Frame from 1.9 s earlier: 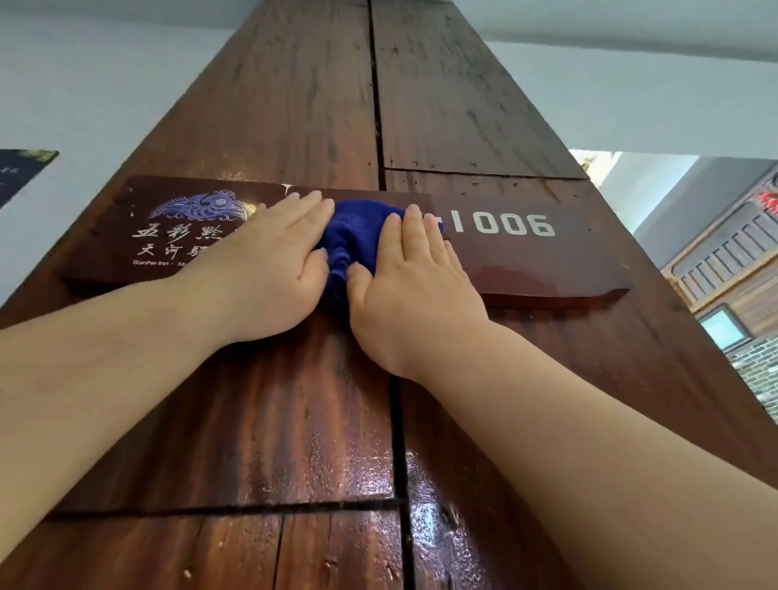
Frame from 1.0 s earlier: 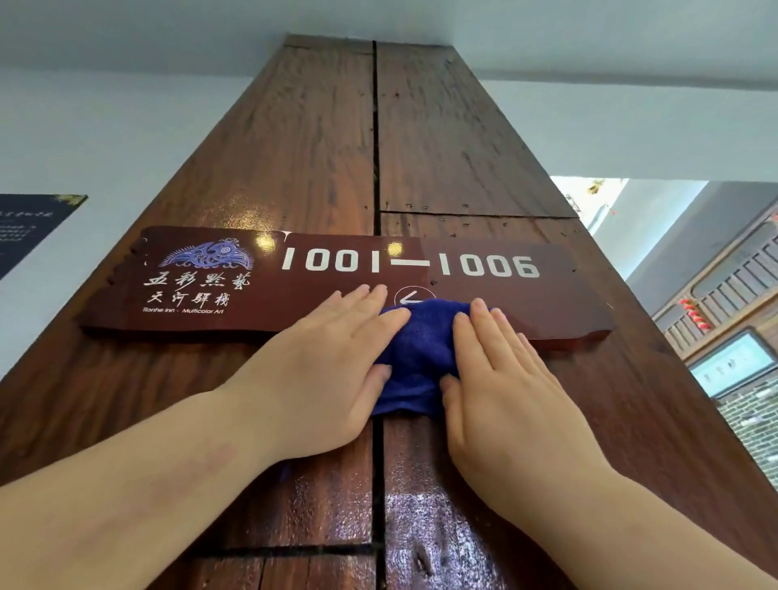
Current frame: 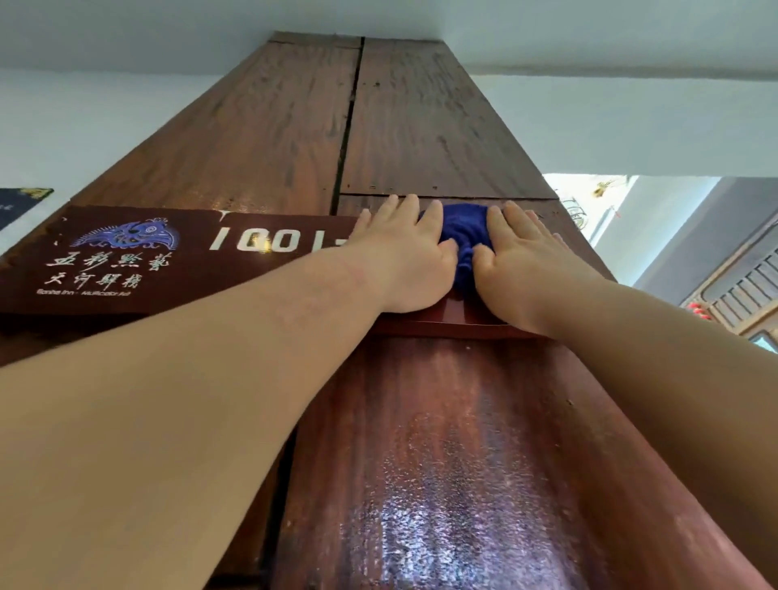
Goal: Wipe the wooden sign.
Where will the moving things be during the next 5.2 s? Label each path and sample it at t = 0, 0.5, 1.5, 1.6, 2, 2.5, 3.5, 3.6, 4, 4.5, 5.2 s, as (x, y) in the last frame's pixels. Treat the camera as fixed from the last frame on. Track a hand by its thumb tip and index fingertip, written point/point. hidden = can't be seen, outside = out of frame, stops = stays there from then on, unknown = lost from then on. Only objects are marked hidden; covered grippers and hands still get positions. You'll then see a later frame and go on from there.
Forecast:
blue towel: (467, 235) (542, 316) (464, 230) (468, 229) (481, 222) (481, 206) (224, 184) (195, 185) (95, 192) (53, 217) outside
left hand: (447, 239)/(431, 196) (513, 323)/(512, 246) (454, 223)/(449, 200) (453, 222)/(467, 185) (469, 221)/(462, 214) (466, 212)/(466, 214) (207, 177)/(216, 203) (176, 177)/(196, 201) (71, 183)/(104, 198) outside/(50, 211) outside
right hand: (478, 242)/(494, 201) (549, 333)/(573, 251) (477, 225)/(485, 222) (482, 220)/(489, 216) (495, 208)/(501, 216) (481, 211)/(494, 212) (225, 195)/(249, 219) (202, 195)/(229, 218) (92, 197)/(134, 210) (62, 213)/(85, 200) (37, 322)/(36, 285)

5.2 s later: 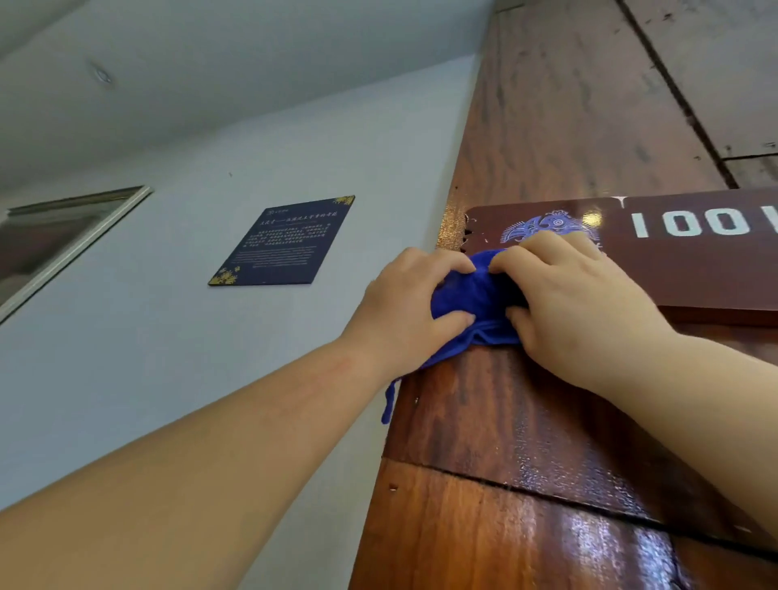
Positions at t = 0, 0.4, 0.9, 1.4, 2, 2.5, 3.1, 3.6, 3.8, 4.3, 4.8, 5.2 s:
blue towel: (477, 300) (533, 300) outside outside outside outside outside outside outside outside outside outside
left hand: (472, 316)/(478, 268) (516, 316)/(531, 267) outside outside outside outside outside outside outside outside (776, 278)/(771, 231) outside
right hand: (521, 311)/(511, 281) (582, 312)/(563, 276) outside outside outside outside outside outside outside outside outside outside

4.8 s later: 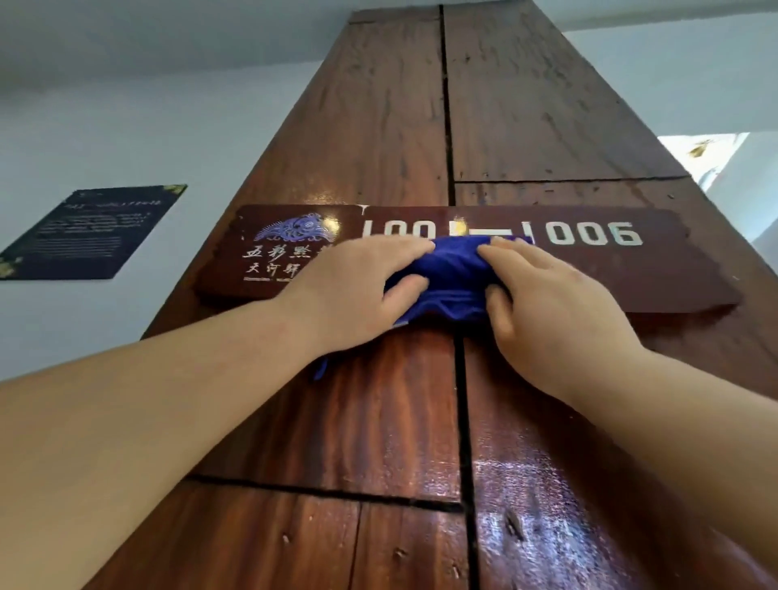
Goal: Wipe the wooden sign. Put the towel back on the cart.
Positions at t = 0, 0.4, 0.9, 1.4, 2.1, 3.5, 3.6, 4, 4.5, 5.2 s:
blue towel: (455, 280) (455, 287) (541, 267) (570, 239) (627, 310) hidden hidden hidden hidden hidden
left hand: (420, 276)/(430, 239) (422, 283)/(433, 245) (503, 260)/(510, 225) (539, 228)/(534, 212) (585, 304)/(587, 270) unknown
right hand: (492, 286)/(483, 254) (497, 283)/(482, 245) (576, 270)/(563, 229) (603, 238)/(589, 208) (684, 304)/(656, 282) unknown

